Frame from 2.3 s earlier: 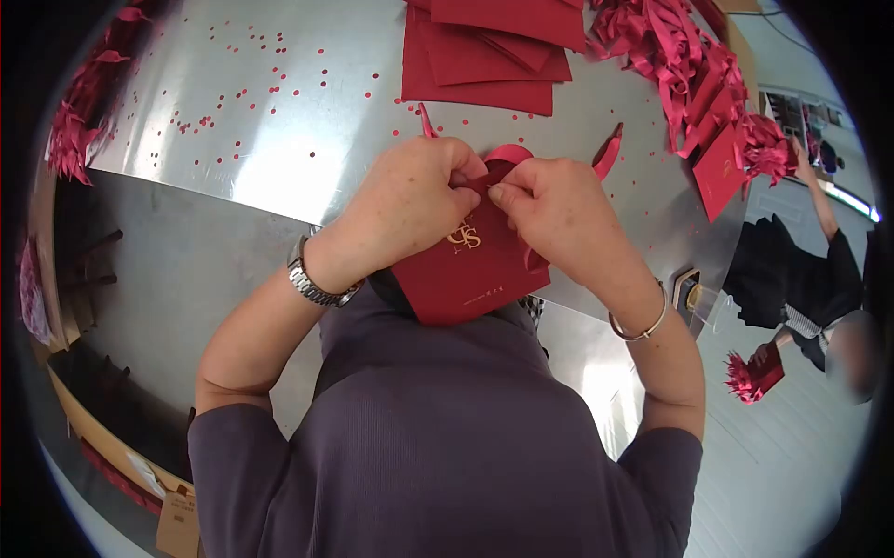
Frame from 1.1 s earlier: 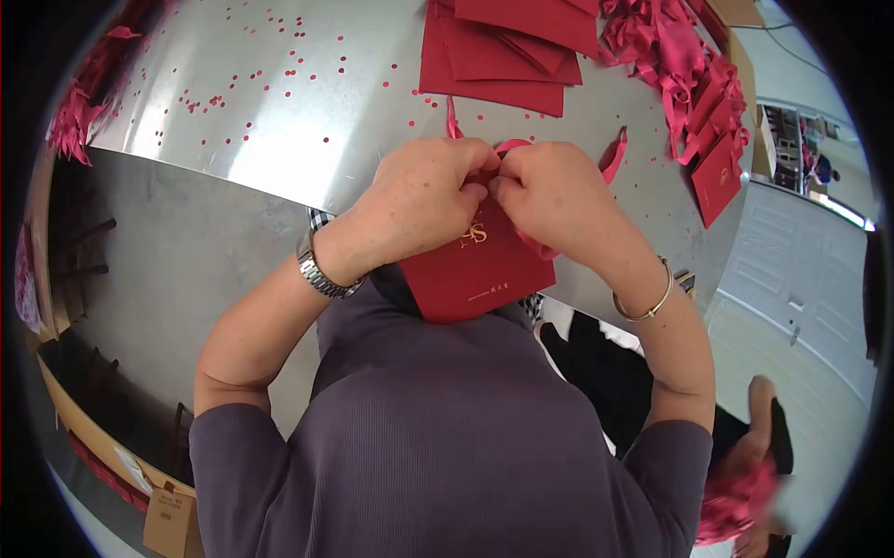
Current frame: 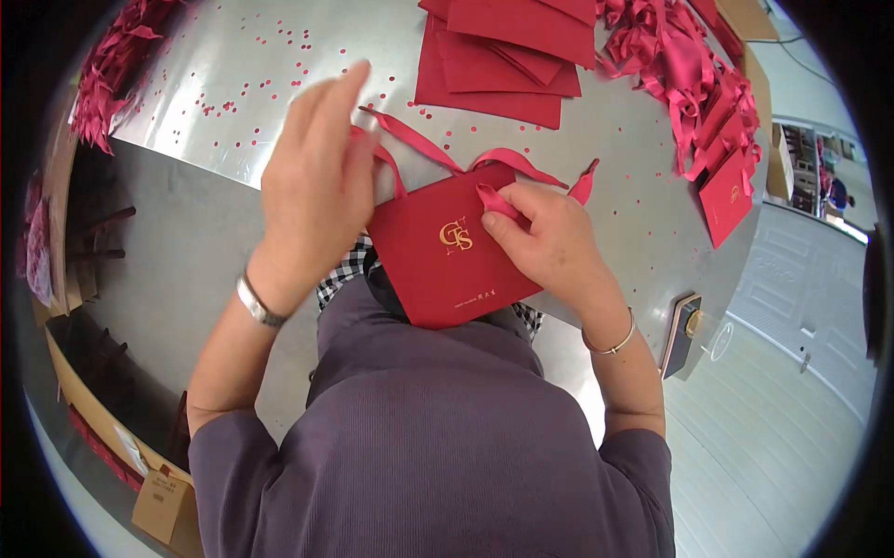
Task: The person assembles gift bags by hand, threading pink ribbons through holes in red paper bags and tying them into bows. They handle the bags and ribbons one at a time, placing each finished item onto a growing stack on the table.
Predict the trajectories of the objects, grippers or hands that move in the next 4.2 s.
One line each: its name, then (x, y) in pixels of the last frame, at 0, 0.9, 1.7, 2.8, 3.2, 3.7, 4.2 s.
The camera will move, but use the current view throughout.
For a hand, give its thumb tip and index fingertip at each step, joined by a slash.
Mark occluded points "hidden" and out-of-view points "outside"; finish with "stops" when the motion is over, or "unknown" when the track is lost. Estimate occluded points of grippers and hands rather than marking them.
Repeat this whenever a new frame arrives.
red paper gift bag: (454, 247) (471, 259) (451, 263) (441, 258) (441, 257) (430, 259) (439, 256)
pink ribbon: (499, 204) (556, 263) (510, 209) (491, 203) (489, 198) (437, 244) (478, 195)
left hand: (365, 136)/(376, 78) (400, 225)/(405, 195) (404, 225)/(403, 200) (395, 214)/(395, 204) (393, 224)/(394, 209) (388, 223)/(394, 213) (395, 207)/(403, 202)
right hand: (489, 217)/(504, 215) (605, 407)/(611, 355) (451, 231)/(458, 219) (430, 231)/(435, 222) (425, 223)/(440, 229) (414, 216)/(432, 226) (403, 232)/(439, 234)

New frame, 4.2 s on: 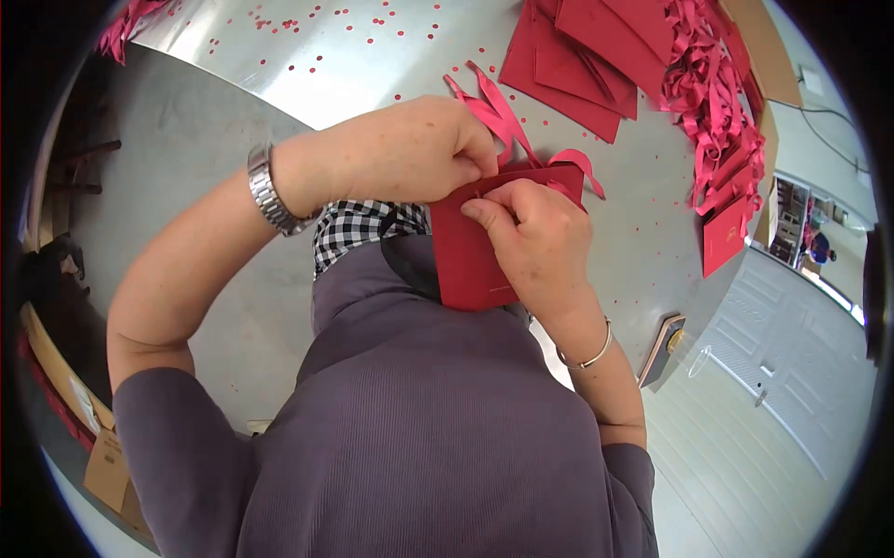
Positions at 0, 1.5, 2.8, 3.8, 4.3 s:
red paper gift bag: (500, 237) (490, 227) (714, 220) (725, 185) (748, 197)
pink ribbon: (553, 187) (495, 175) (743, 224) (754, 183) hidden
left hand: (466, 178)/(472, 175) (433, 31)/(433, 25) (706, 231)/(711, 207) (737, 176)/(740, 163) (734, 120)/(746, 104)
right hand: (467, 205)/(502, 215) (502, 278)/(554, 217) (714, 244)/(729, 256) (741, 194)/(746, 199) (761, 206)/(771, 219)

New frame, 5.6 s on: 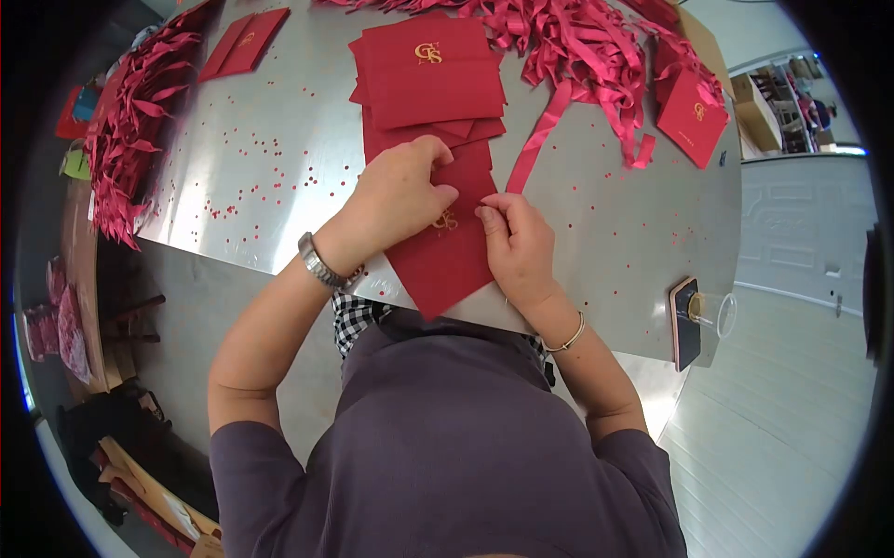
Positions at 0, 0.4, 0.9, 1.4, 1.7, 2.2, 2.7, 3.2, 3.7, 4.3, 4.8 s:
red paper gift bag: (444, 240) (439, 260) (436, 261) (443, 265) (436, 270) (429, 275) (433, 273) (433, 269) (425, 272) (424, 283) (435, 281)
pink ribbon: (534, 146) (525, 163) (533, 169) (552, 152) (548, 145) (525, 143) (519, 137) (510, 129) (488, 123) (505, 147) (528, 156)
left hand: (445, 190)/(435, 167) (436, 220)/(440, 204) (432, 220)/(438, 204) (441, 214)/(437, 202) (442, 214)/(438, 203) (433, 211)/(430, 206) (429, 211)/(432, 204) (430, 214)/(434, 199) (425, 214)/(431, 204) (423, 223)/(430, 216) (433, 229)/(438, 215)
right hand: (482, 211)/(484, 205) (459, 217)/(460, 209) (456, 212)/(464, 212) (449, 203)/(461, 205) (445, 216)/(456, 214) (431, 222)/(439, 218) (435, 214)/(444, 213) (445, 227)/(448, 225) (422, 236)/(423, 227) (429, 236)/(431, 229) (457, 221)/(459, 209)

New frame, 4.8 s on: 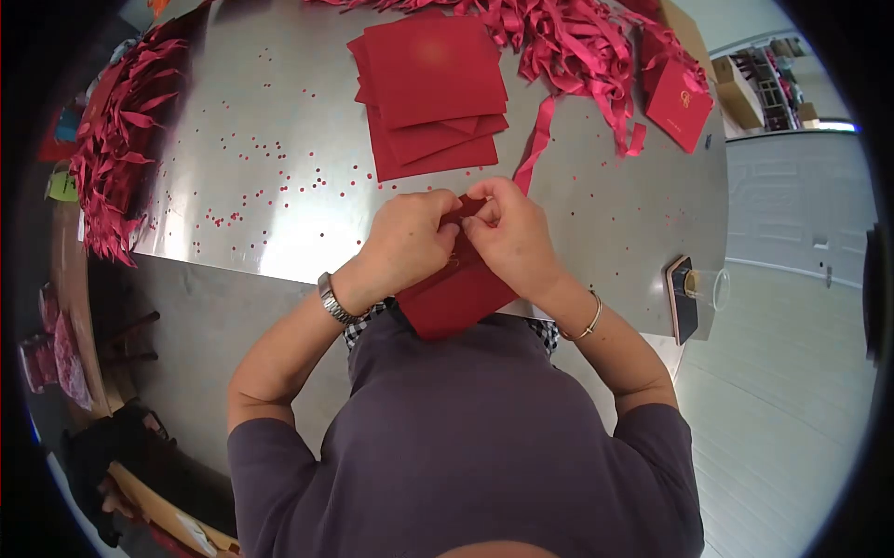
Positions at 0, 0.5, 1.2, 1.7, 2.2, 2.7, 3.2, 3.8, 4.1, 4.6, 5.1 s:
red paper gift bag: (453, 273) (469, 272) (455, 274) (462, 269) (457, 267) (448, 263) (453, 268) (445, 268) (442, 267) (429, 267) (434, 258)
pink ribbon: (535, 151) (539, 153) (483, 233) (499, 231) (511, 241) (485, 217) (489, 226) (463, 223) (461, 223) (443, 214) (437, 204)
left hand: (449, 223)/(452, 210) (471, 219)/(473, 213) (377, 179)/(375, 181) (401, 253)/(402, 236) (395, 254)/(391, 243) (321, 208)/(322, 194) (396, 251)/(397, 234) (398, 264)/(402, 251) (398, 262)/(403, 245) (386, 256)/(389, 239) (377, 256)/(385, 236)
right hand: (471, 215)/(472, 204) (488, 218)/(483, 197) (474, 251)/(496, 210) (516, 253)/(516, 215) (627, 359)/(609, 283) (533, 282)/(522, 260) (518, 281)/(518, 276) (425, 268)/(426, 257) (415, 257)/(417, 252) (401, 252)/(404, 249) (401, 249)/(403, 242)

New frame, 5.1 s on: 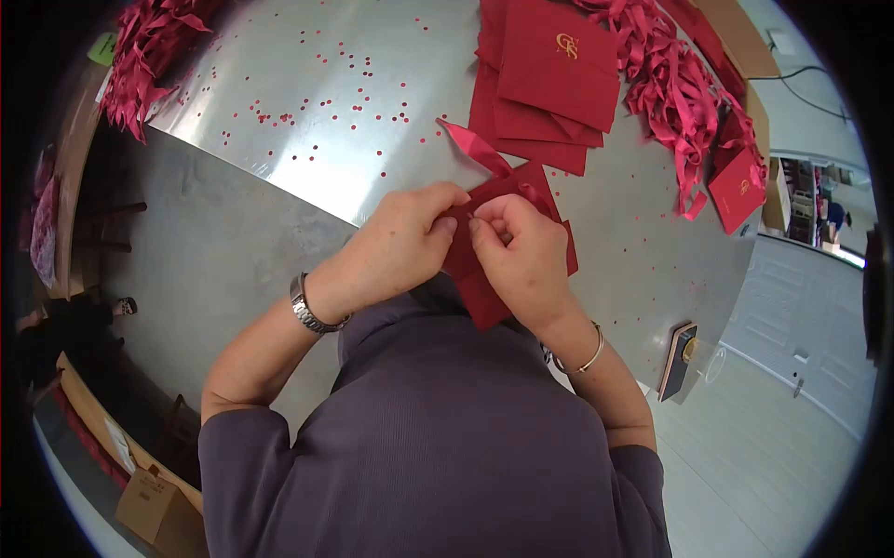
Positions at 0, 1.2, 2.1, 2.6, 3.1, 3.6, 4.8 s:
red paper gift bag: (506, 246) (525, 246) (510, 244) (509, 241) (531, 249) (571, 223) (571, 223)
pink ribbon: (531, 193) (512, 238) (488, 206) (484, 196) (485, 189) (589, 149) (589, 149)
left hand: (446, 221)/(461, 202) (474, 209)/(475, 210) (476, 150)/(479, 144) (453, 144)/(459, 122) (461, 218)/(464, 195) (446, 208)/(450, 192) (580, 261)/(577, 251)
right hand: (475, 223)/(479, 216) (523, 276)/(551, 220) (528, 289)/(569, 234) (534, 289)/(575, 233) (596, 275)/(610, 256) (701, 223)/(720, 215) (594, 263)/(602, 246)

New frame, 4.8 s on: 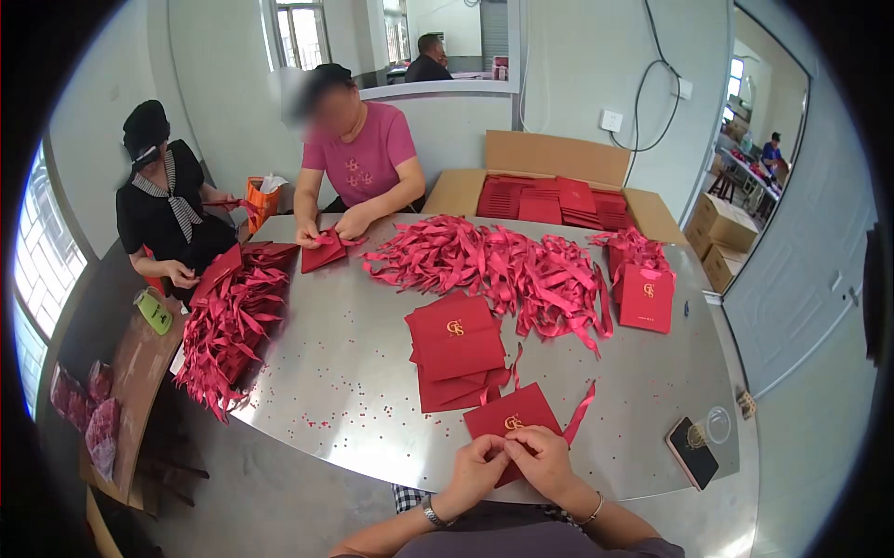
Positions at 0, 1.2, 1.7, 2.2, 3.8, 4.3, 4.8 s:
left hand: (511, 449)/(508, 445) (511, 467)/(511, 462) stops

